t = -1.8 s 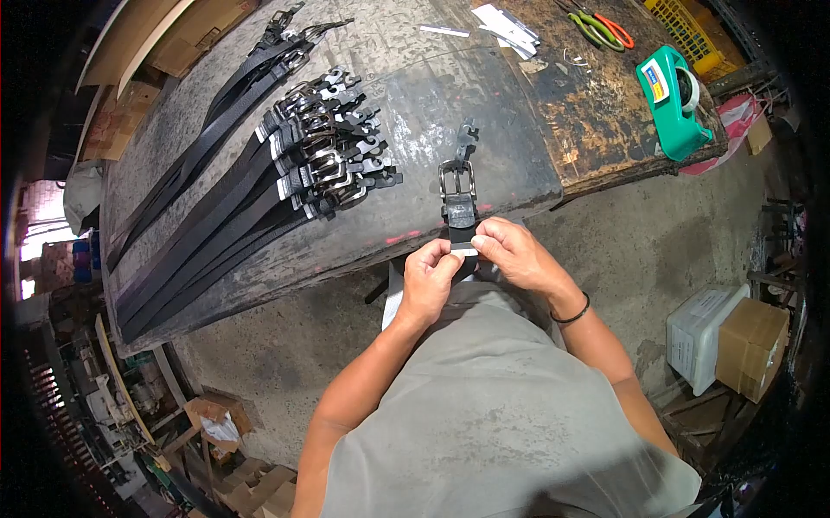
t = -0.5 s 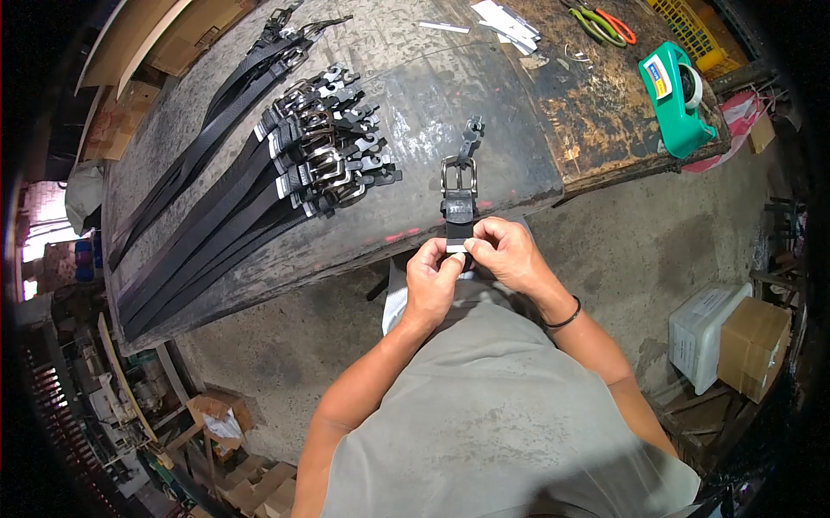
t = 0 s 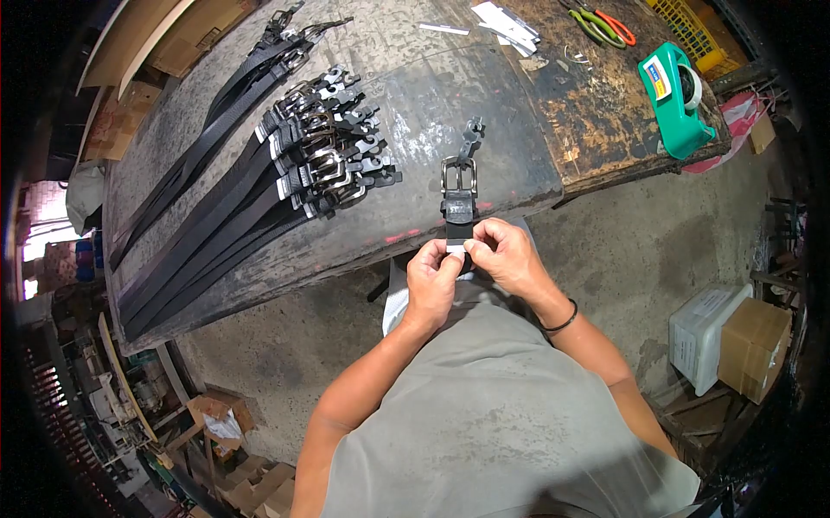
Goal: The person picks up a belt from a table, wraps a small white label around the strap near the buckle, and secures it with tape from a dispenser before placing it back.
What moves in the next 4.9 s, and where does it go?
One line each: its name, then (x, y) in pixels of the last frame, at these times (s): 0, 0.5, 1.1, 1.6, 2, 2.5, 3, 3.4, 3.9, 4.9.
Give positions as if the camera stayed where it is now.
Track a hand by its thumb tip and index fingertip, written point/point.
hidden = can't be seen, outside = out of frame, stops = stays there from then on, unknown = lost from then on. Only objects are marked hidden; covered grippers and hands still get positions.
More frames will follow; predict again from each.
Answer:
right hand: (469, 246)/(479, 245) (516, 223)/(512, 219) (724, 131)/(719, 134) (704, 109)/(706, 112) (711, 133)/(719, 124) (708, 138)/(714, 133) (710, 137)/(716, 130) (704, 143)/(719, 129) (569, 252)/(567, 228) (540, 263)/(551, 245)

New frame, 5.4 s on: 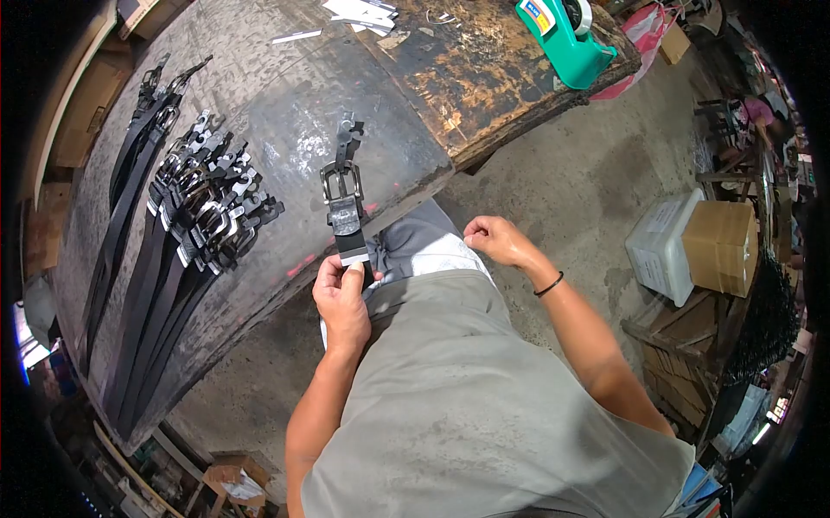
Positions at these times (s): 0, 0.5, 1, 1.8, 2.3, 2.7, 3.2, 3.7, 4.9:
piece of clear tape: hidden hidden (440, 235) (356, 255) (356, 255) (356, 255) (356, 254) hidden hidden
right hand: (468, 239)/(471, 238) (472, 240)/(474, 237) (448, 232)/(451, 230) (364, 252)/(371, 249) (365, 250)/(373, 248) (364, 249)/(374, 247) (365, 249)/(374, 244) (366, 246)/(375, 225) (362, 247)/(365, 220)

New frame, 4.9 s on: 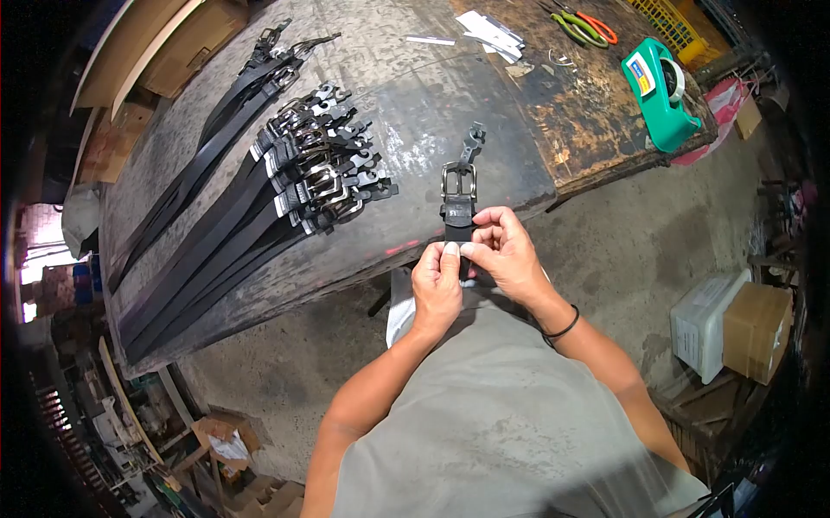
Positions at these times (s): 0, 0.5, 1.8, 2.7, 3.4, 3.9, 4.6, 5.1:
left hand: (451, 243)/(463, 253) (450, 246)/(458, 253) (445, 240)/(460, 245) (455, 258)/(473, 245) stops
right hand: (469, 245)/(475, 222) (475, 247)/(479, 221) (483, 285)/(477, 238) (482, 249)/(479, 219) (482, 242)/(484, 219) (483, 239)/(485, 217) (480, 242)/(479, 216) (476, 247)/(473, 215)

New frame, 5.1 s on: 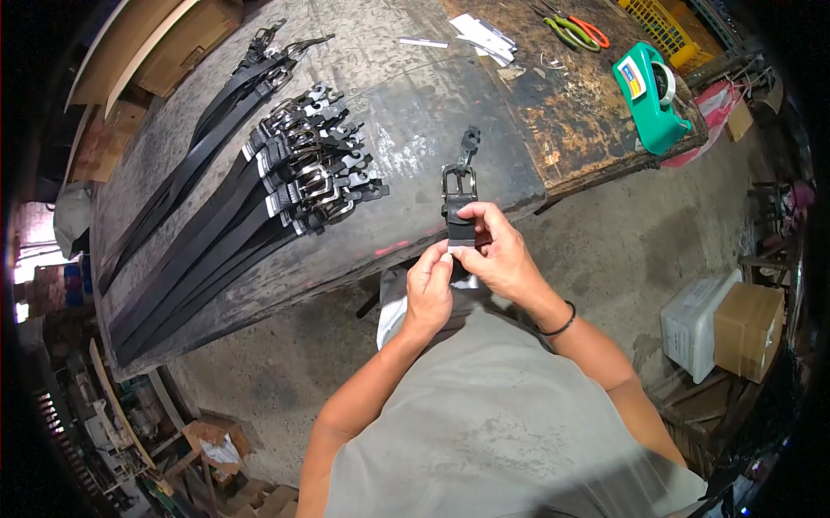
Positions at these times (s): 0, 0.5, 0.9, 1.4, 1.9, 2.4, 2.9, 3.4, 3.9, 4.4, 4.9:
black belt with metal buckle: (459, 210) (460, 210) (464, 209) (465, 210) (460, 209) (459, 210) (462, 210) (460, 220) (450, 209) (460, 214) (490, 212)
left hand: (446, 258)/(458, 241) (449, 257)/(462, 242) (450, 258)/(461, 243) (450, 258)/(462, 244) (447, 254)/(464, 240) (447, 258)/(459, 241) (447, 256)/(462, 242) (456, 265)/(465, 248) (451, 241)/(454, 228) (452, 252)/(447, 234) (479, 263)/(456, 227)
right hand: (467, 248)/(464, 215) (473, 254)/(471, 236) (469, 254)/(472, 247) (476, 258)/(474, 248) (474, 247)/(478, 231) (470, 253)/(477, 237) (473, 242)/(481, 229) (483, 220)/(485, 208) outside (478, 213)/(475, 210) (503, 185)/(478, 174)

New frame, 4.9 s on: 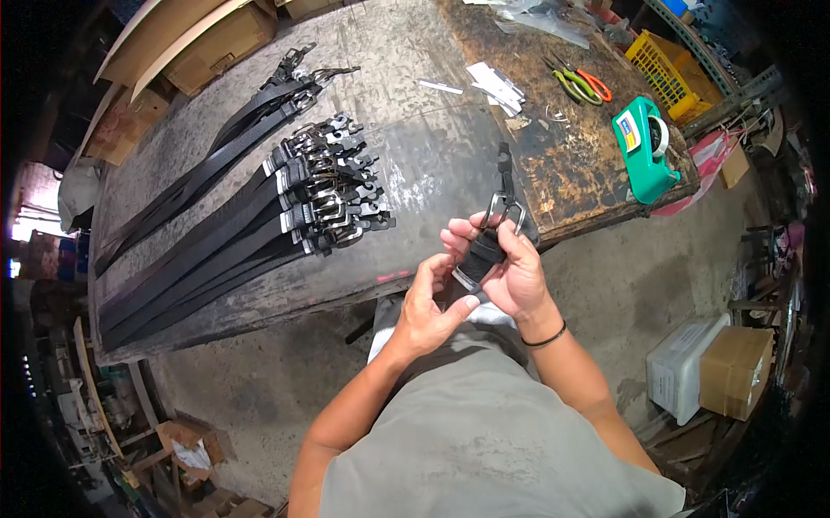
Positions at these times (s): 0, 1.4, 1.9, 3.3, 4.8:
black belt with metal buckle: (486, 250) (515, 286) (500, 287) (502, 300) (506, 267)
small white label: (464, 278) (485, 293) (509, 303) hidden (486, 273)
left hand: (472, 296)/(455, 261) (470, 293)/(460, 302) (502, 300)/(484, 306) (516, 300)/(496, 303) (483, 284)/(487, 266)
right hand: (500, 227)/(479, 215) (544, 279)/(538, 278) (532, 310)/(549, 303) (496, 304)/(506, 289) (532, 273)/(525, 257)

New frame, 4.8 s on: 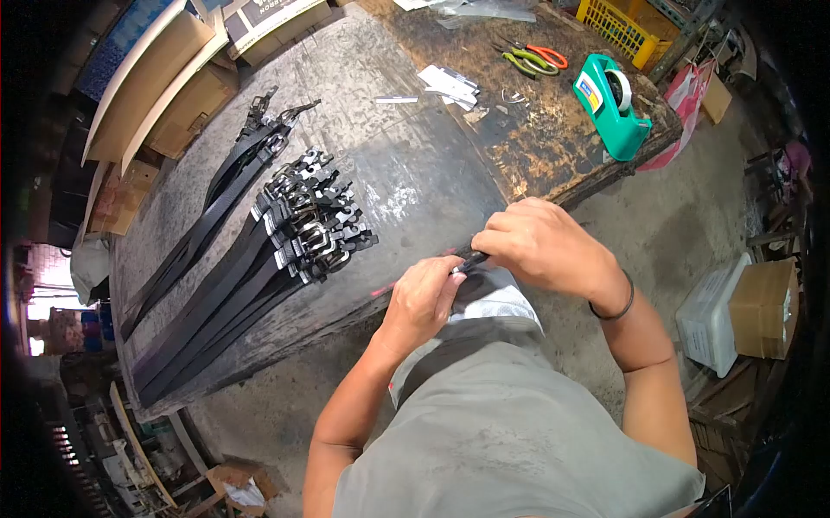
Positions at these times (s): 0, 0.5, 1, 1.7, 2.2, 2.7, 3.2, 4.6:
black belt with metal buckle: (476, 259) (477, 268) (479, 267) (476, 273) (506, 284) (488, 292) (505, 305) (503, 289)
small white label: (458, 269) (457, 281) (457, 280) (461, 289) (489, 292) hidden hidden (478, 293)
left hand: (461, 280)/(459, 262) (462, 290)/(460, 283) (458, 281)/(462, 282) (462, 301)/(459, 291) (471, 295)/(458, 302) (505, 304)/(491, 306) (508, 301)/(494, 304) (455, 293)/(444, 292)
right hand: (502, 260)/(490, 246) (484, 272)/(478, 265) (484, 269)/(479, 266) (492, 280)/(479, 266) (520, 298)/(508, 268) (491, 315)/(497, 296) (495, 310)/(498, 293) (513, 295)/(508, 272)

